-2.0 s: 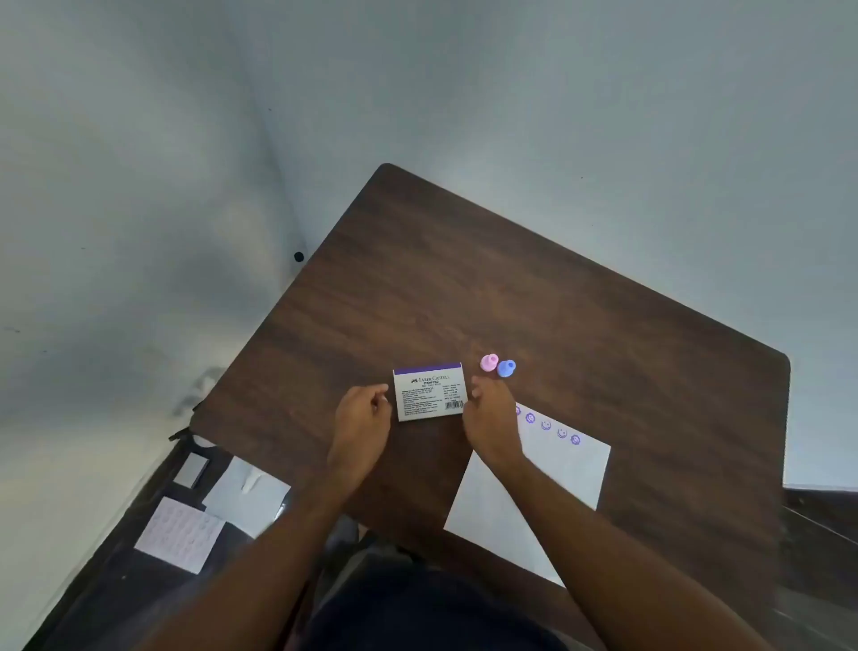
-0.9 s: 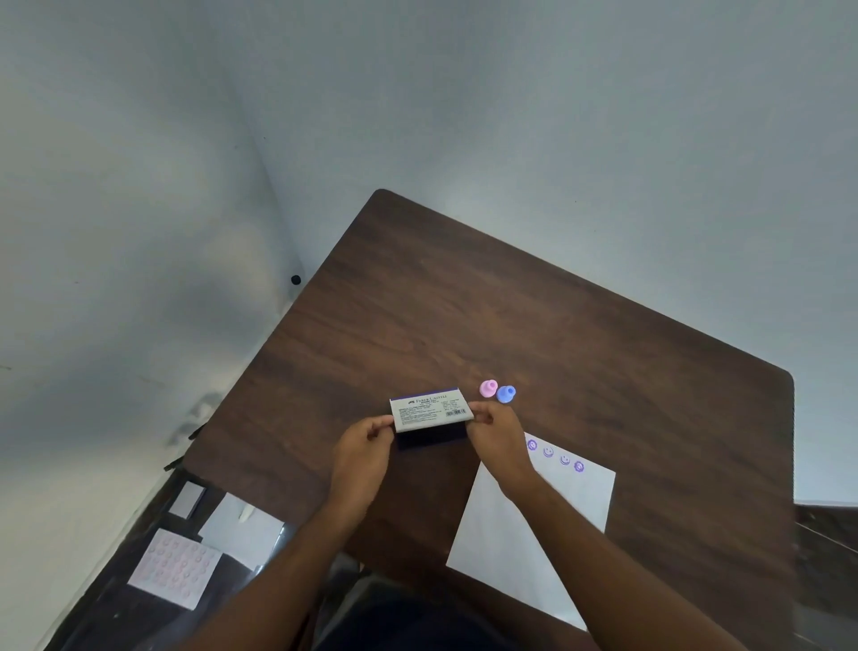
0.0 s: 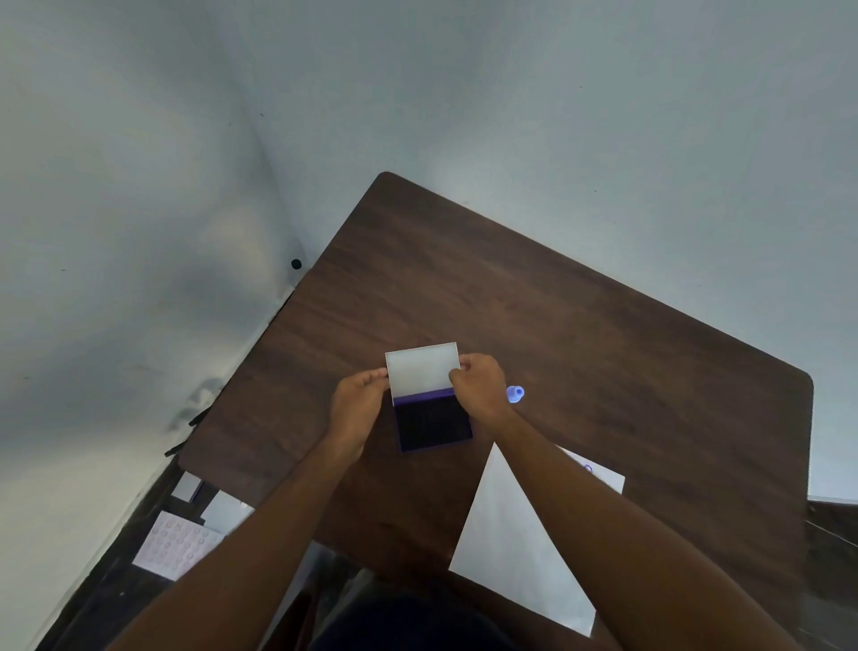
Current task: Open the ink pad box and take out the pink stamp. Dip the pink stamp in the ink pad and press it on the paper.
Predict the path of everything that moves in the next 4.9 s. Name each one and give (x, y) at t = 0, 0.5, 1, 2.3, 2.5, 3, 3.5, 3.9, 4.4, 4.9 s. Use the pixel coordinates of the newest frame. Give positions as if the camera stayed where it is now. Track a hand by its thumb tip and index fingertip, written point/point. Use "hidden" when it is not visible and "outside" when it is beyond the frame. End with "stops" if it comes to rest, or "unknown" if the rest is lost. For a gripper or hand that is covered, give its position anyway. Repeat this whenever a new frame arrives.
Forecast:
pink stamp: (498, 388) (498, 388) (497, 388) (525, 397) (527, 400) (528, 397) (479, 399) (460, 403) stops
pink stamp cap: hidden hidden hidden (511, 395) (512, 396) (503, 390) (416, 404) (357, 421) stops
left hand: (387, 377)/(396, 371) (387, 378)/(398, 371) (394, 380)/(405, 370) (514, 400)/(509, 379) (516, 399)/(511, 382) (503, 394)/(500, 382) (424, 416)/(417, 388) (365, 423)/(358, 407) (364, 431)/(355, 409) (369, 430)/(353, 403)
right hand: (458, 374)/(450, 381) (454, 376)/(450, 371) (499, 384)/(503, 379) (517, 399)/(513, 387) (517, 401)/(513, 387) (524, 399)/(518, 385) (479, 401)/(472, 387) (464, 405)/(458, 390) stops

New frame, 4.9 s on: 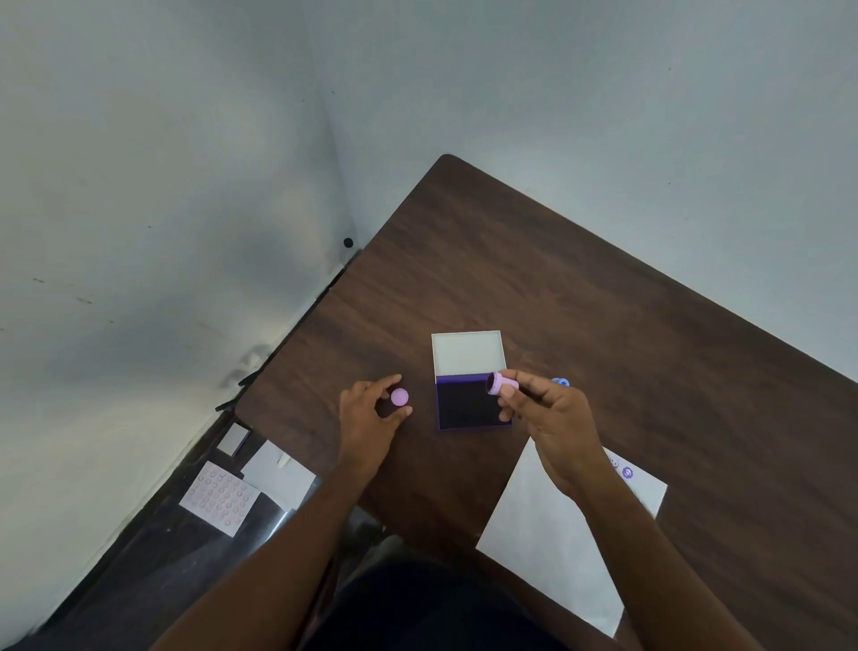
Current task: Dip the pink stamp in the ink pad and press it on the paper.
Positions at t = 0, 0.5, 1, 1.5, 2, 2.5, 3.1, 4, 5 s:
pink stamp: (503, 384) (509, 373) (528, 378) (532, 378) (484, 399) (469, 403) (467, 403) hidden (661, 490)
left hand: (410, 404)/(397, 377) (469, 377)/(467, 351) (535, 395)/(520, 355) (537, 397)/(522, 354) (451, 424)/(437, 381) (459, 429)/(444, 371) (458, 426)/(444, 371) (458, 424)/(450, 371) (612, 509)/(630, 475)
right hand: (507, 387)/(501, 372) (519, 381)/(500, 367) (529, 386)/(499, 366) (536, 383)/(506, 371) (482, 405)/(487, 392) (464, 413)/(467, 394) (461, 414)/(466, 394) (459, 420)/(465, 396) (656, 481)/(659, 498)

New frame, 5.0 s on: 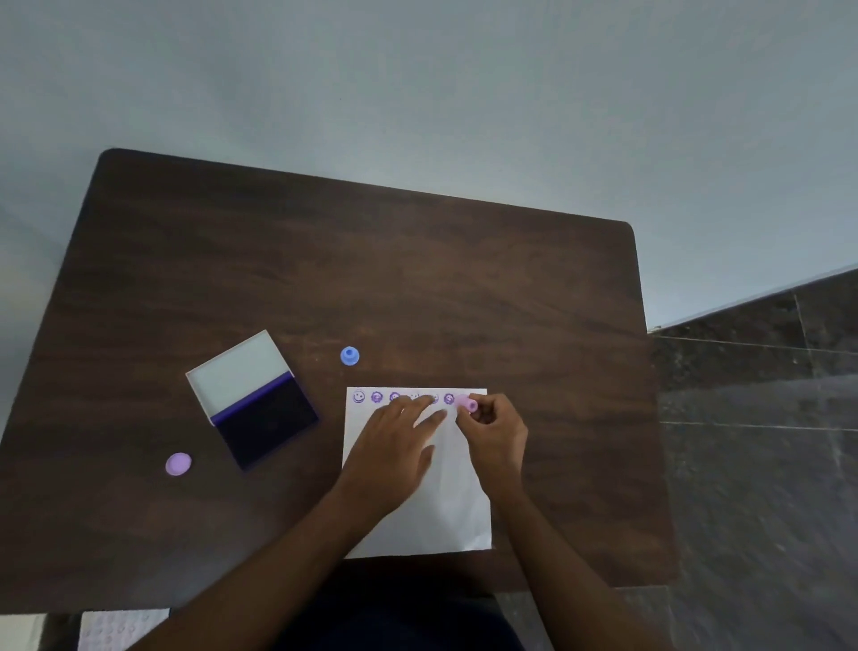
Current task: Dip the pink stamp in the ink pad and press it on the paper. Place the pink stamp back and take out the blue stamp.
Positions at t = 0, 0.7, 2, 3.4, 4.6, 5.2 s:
pink stamp: (469, 404) (474, 400) (470, 400) (487, 398) (267, 423) (236, 430)
left hand: (438, 445)/(442, 404) (449, 441)/(454, 399) (448, 440)/(452, 398) (453, 433)/(451, 402) (189, 483)/(188, 475) (181, 467)/(159, 449)
right hand: (462, 398)/(469, 413) (463, 395)/(475, 402) (455, 395)/(468, 403) (483, 395)/(483, 396) (265, 427)/(268, 416) (235, 432)/(236, 422)

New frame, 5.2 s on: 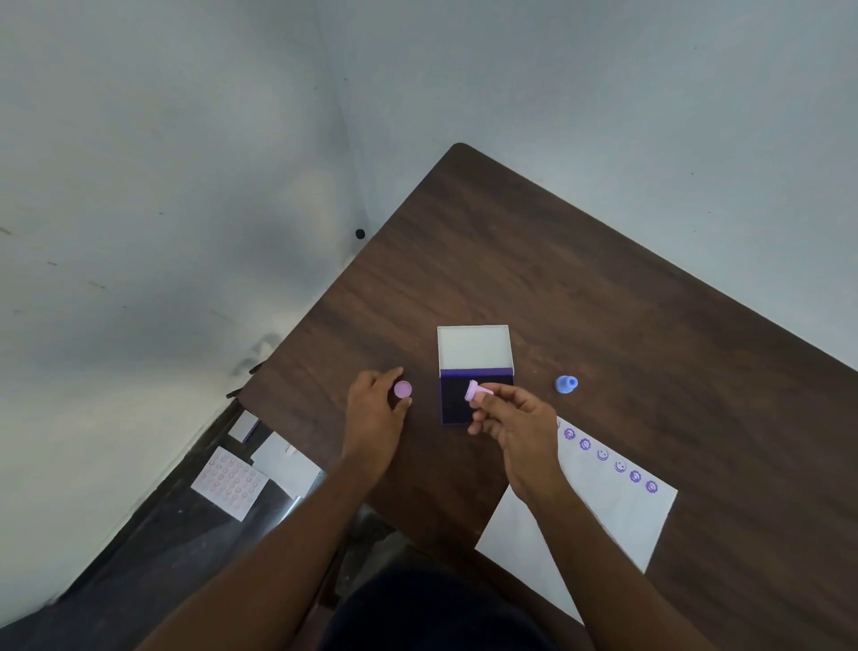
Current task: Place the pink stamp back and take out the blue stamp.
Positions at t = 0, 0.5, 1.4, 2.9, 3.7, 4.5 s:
pink stamp: (477, 392) (466, 389) (458, 393) (465, 384) (539, 370) (581, 368)
pink stamp cap: (402, 389) (415, 386) (445, 392) (455, 382) (517, 370) (561, 372)
left hand: (408, 393)/(399, 371) (424, 393)/(413, 373) (453, 403)/(442, 387) (453, 395)/(449, 373) (501, 385)/(498, 371) (551, 378)/(540, 366)
right hand: (477, 394)/(479, 386) (474, 388)/(467, 384) (465, 390)/(460, 383) (467, 386)/(460, 382) (525, 366)/(530, 366) (573, 361)/(570, 376)

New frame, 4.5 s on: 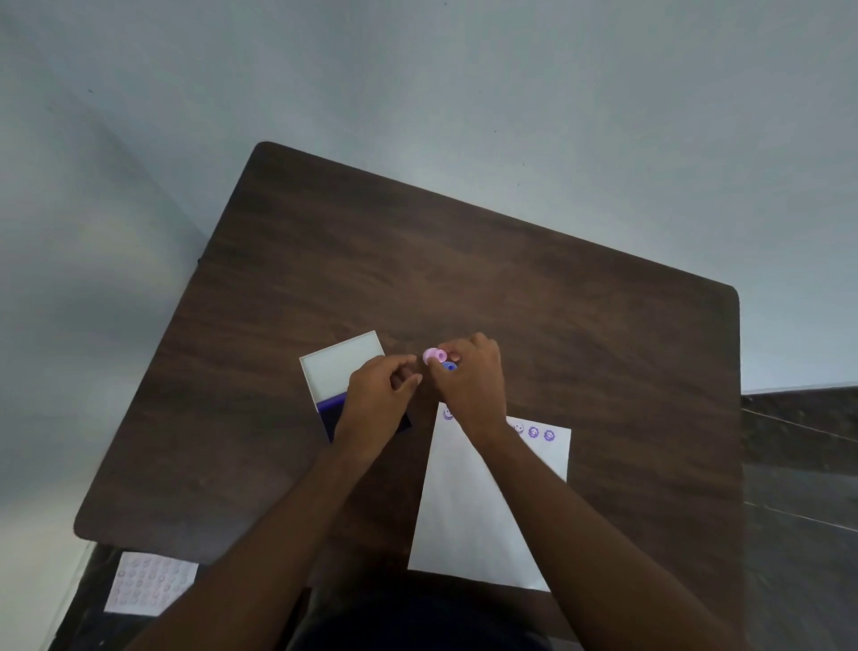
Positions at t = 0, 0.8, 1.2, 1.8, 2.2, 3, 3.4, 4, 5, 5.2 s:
blue stamp: (450, 365) (450, 365) (444, 366) (442, 364) (450, 364) (416, 364) (405, 371) (402, 374) (343, 418) (340, 419)
blue stamp cap: hidden hidden hidden hidden hidden (405, 372) (385, 383) (370, 392) (238, 465) (242, 463)
left hand: (417, 372)/(406, 361) (423, 369)/(410, 359) (417, 372)/(409, 359) (415, 370)/(408, 357) (418, 372)/(413, 358) (407, 376)/(403, 351) (392, 383)/(387, 360) (380, 390)/(377, 370) (272, 455)/(261, 434) (273, 455)/(263, 433)
right hand: (434, 345)/(438, 360) (428, 356)/(442, 361) (434, 360)/(444, 367) (431, 360)/(443, 363) (439, 360)/(448, 363) (421, 363)/(411, 354) (408, 376)/(399, 364) (405, 382)/(395, 365) (343, 423)/(331, 412) (338, 425)/(327, 414)

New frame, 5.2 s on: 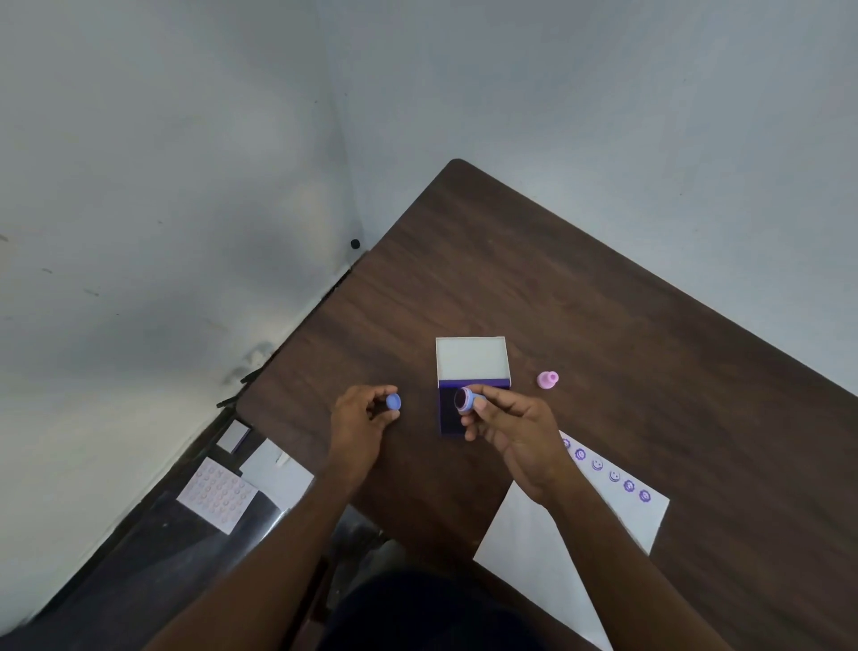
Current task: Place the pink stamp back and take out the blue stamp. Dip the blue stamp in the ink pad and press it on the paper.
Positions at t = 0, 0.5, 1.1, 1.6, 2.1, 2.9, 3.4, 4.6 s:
blue stamp: (468, 400) (476, 392) (504, 379) (519, 382) (528, 385) (495, 404) (469, 405) (464, 406)
left hand: (396, 411)/(394, 391) (397, 413)/(388, 387) (510, 403)/(499, 359) (527, 400)/(515, 360) (533, 405)/(520, 363) (467, 433)/(451, 388) (462, 430)/(445, 379) (458, 430)/(440, 381)
right hand: (477, 401)/(465, 390) (486, 397)/(470, 385) (509, 384)/(484, 367) (523, 379)/(492, 365) (529, 385)/(501, 367) (493, 401)/(497, 400) (458, 422)/(464, 400) (455, 422)/(464, 396)

